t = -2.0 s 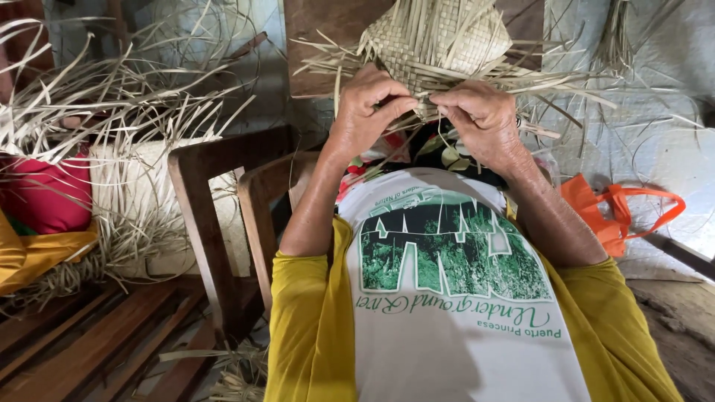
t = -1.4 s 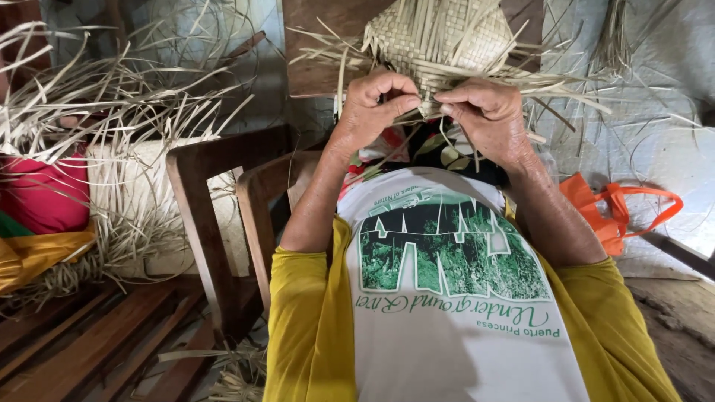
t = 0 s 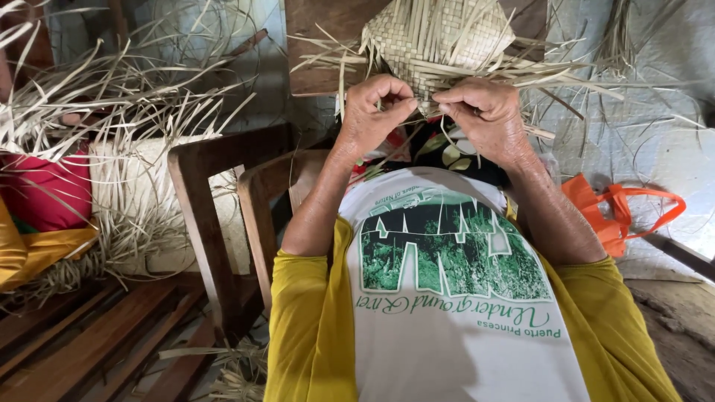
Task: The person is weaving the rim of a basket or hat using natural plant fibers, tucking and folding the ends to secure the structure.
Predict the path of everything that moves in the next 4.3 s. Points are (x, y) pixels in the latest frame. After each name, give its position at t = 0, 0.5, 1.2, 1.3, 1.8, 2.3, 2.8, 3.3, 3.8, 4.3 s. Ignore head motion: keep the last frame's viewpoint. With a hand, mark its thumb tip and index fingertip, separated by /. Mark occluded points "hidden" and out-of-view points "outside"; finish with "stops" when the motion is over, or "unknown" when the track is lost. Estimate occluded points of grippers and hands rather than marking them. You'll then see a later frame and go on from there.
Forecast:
partly woven straw basket: (436, 48) (433, 47) (432, 46) (432, 47) (430, 46) (428, 43) (429, 40) (432, 35) (425, 38) (438, 39)
small wooden-handled weaving tool: (540, 132) (536, 131) (536, 133) (538, 132) (531, 133) (531, 135) (517, 143) (536, 146) (554, 163) hidden
left hand: (416, 101)/(408, 105) (414, 103)/(410, 105) (417, 98)/(412, 97) (421, 98)/(415, 97) (415, 100)/(412, 96) (424, 95)/(416, 88) (412, 107)/(399, 104) (418, 91)/(412, 96) (407, 83)/(397, 101) (424, 90)/(413, 91)
right hand: (436, 103)/(435, 99) (436, 103)/(434, 96) (434, 103)/(433, 95) (434, 104)/(431, 98) (431, 108)/(431, 99) (428, 104)/(427, 98) (428, 98)/(424, 85) (459, 110)/(427, 88) (476, 116)/(451, 102) (464, 113)/(435, 97)

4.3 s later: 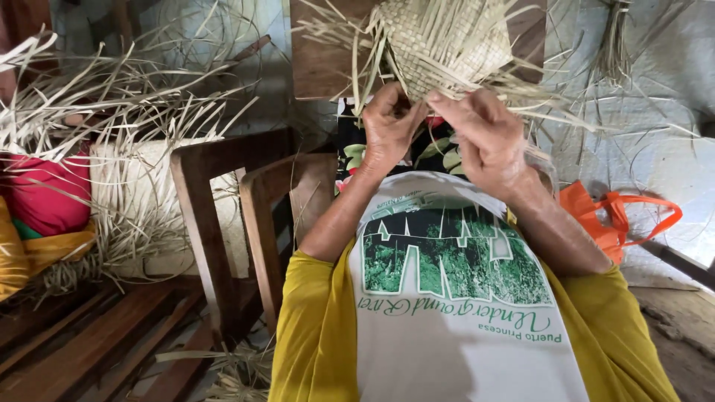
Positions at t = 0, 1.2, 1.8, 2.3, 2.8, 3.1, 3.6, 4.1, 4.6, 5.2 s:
small wooden-handled weaving tool: hidden (545, 153) (566, 165) (569, 162) (554, 157) (562, 159) (532, 142) (541, 139) (543, 136) (539, 141)
left hand: (428, 96)/(417, 97) (399, 87)/(385, 118) (413, 101)/(408, 124) (413, 107)/(409, 126) (406, 93)/(399, 122) (408, 95)/(399, 124) (421, 95)/(410, 120) (411, 110)/(421, 96) (424, 114)/(421, 108) (423, 103)/(417, 103)
right hand: (466, 119)/(439, 103) (452, 110)/(429, 101) (462, 120)/(439, 110) (458, 120)/(443, 109) (457, 113)/(440, 103) (457, 112)/(435, 103) (439, 106)/(434, 100) stops

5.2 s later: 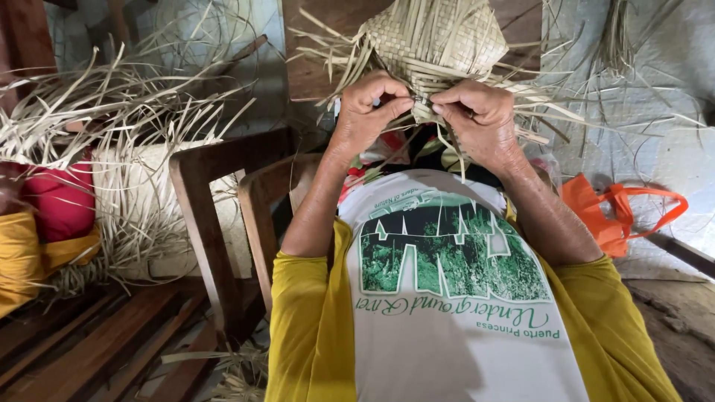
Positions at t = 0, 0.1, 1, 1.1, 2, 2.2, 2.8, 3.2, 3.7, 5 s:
partly woven straw basket: (433, 49) (433, 50) (434, 49) (434, 49) (428, 42) (427, 41) (436, 47) (430, 46) (434, 40) (420, 57)
small wooden-handled weaving tool: (532, 136) (533, 136) (531, 137) (533, 135) (526, 153) (530, 155) (530, 146) (530, 140) hidden hidden
left hand: (414, 101)/(408, 101) (414, 103)/(408, 101) (417, 102)/(410, 99) (419, 101)/(410, 99) (421, 91)/(409, 109) (415, 95)/(405, 111) (419, 104)/(411, 103) (413, 105)/(404, 94) (424, 108)/(408, 79) (394, 85)/(368, 89)
right hand: (430, 105)/(431, 100) (430, 104)/(430, 101) (429, 103)/(429, 99) (427, 106)/(426, 102) (451, 114)/(424, 97) (458, 113)/(428, 97) (475, 120)/(492, 86) (433, 109)/(450, 97) (422, 116)/(433, 111) (445, 100)/(448, 69)

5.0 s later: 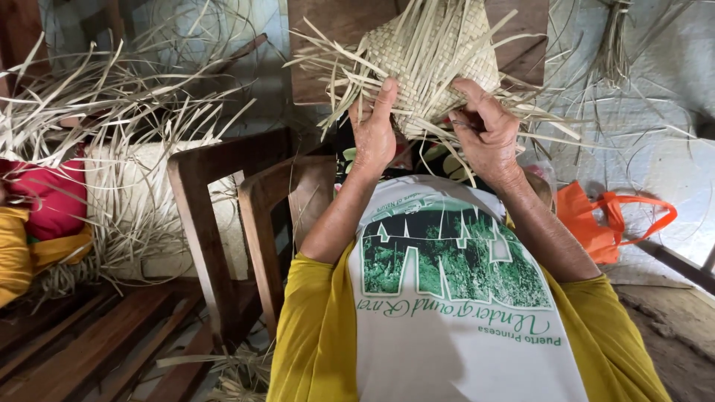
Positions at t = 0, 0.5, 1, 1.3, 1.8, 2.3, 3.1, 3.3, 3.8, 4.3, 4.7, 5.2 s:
partly woven straw basket: (430, 69) (431, 66) (432, 66) (432, 66) (432, 59) (440, 47) (433, 49) (436, 47) (435, 41) stops
left hand: (402, 96)/(375, 98) (399, 115)/(384, 79) (399, 93)/(373, 81) (370, 82)/(399, 77) (415, 75)/(401, 93) (415, 76)/(407, 62) (412, 104)/(400, 81) (417, 104)/(400, 82) (413, 93)/(401, 73) (415, 96)/(366, 64) (420, 97)/(443, 57) (412, 88)/(420, 86)
right hand: (453, 113)/(458, 83) (457, 116)/(463, 87) (458, 118)/(464, 89) (457, 117)/(464, 89) (465, 95)/(466, 70) (452, 94)/(459, 105) (499, 95)/(519, 69) (528, 87)/(532, 97) (459, 117)/(454, 115) (465, 101)/(475, 87) (459, 102)/(463, 89) (471, 88)/(468, 82)

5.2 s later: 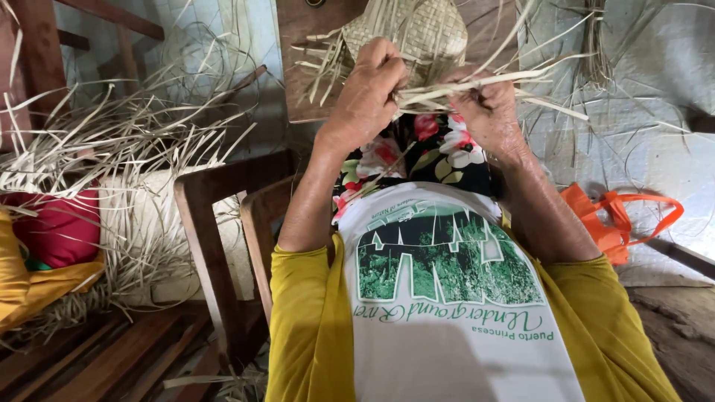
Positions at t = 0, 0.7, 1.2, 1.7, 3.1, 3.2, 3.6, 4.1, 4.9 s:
small wooden-handled weaving tool: hidden hidden hidden (529, 107) (530, 145) (527, 148) hidden hidden (525, 133)
left hand: (390, 95)/(396, 91) (388, 89)/(382, 114) (401, 90)/(384, 111) (405, 91)/(384, 113) (412, 96)/(401, 81) (406, 97)/(395, 83) (397, 95)/(395, 107) (408, 97)/(396, 97) (394, 93)/(380, 113)
right hand: (445, 90)/(441, 85) (440, 70)/(446, 64) (578, 15)/(608, 1) (433, 93)/(436, 98) (426, 129)/(430, 125) (426, 148)/(424, 142) (434, 89)/(432, 85) (409, 113)/(413, 117) (429, 108)/(415, 98)

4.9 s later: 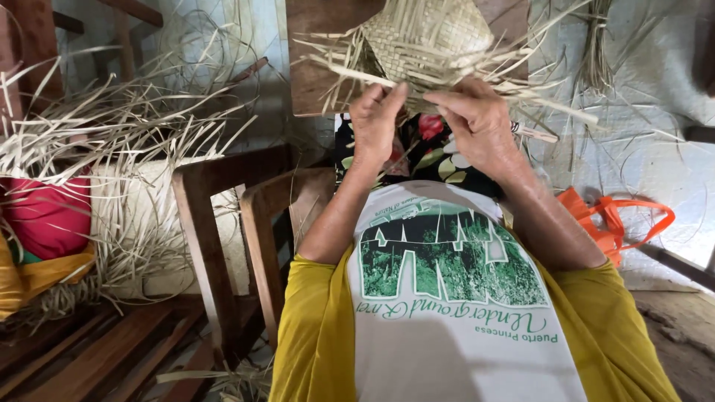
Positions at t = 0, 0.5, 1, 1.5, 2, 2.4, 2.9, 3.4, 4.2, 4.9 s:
small wooden-handled weaving tool: (537, 134) (538, 140) (541, 137) (530, 137) (537, 133) (534, 134) (534, 142) (529, 139) (518, 146) (526, 145)
left hand: (405, 88)/(390, 108) (408, 85)/(391, 115) (415, 87)/(415, 108) (415, 95)/(417, 106) (416, 112)/(417, 97) (420, 106)/(412, 105) (421, 107)/(416, 104) (418, 104)/(411, 107) (416, 124)/(403, 113) (411, 104)/(409, 100)

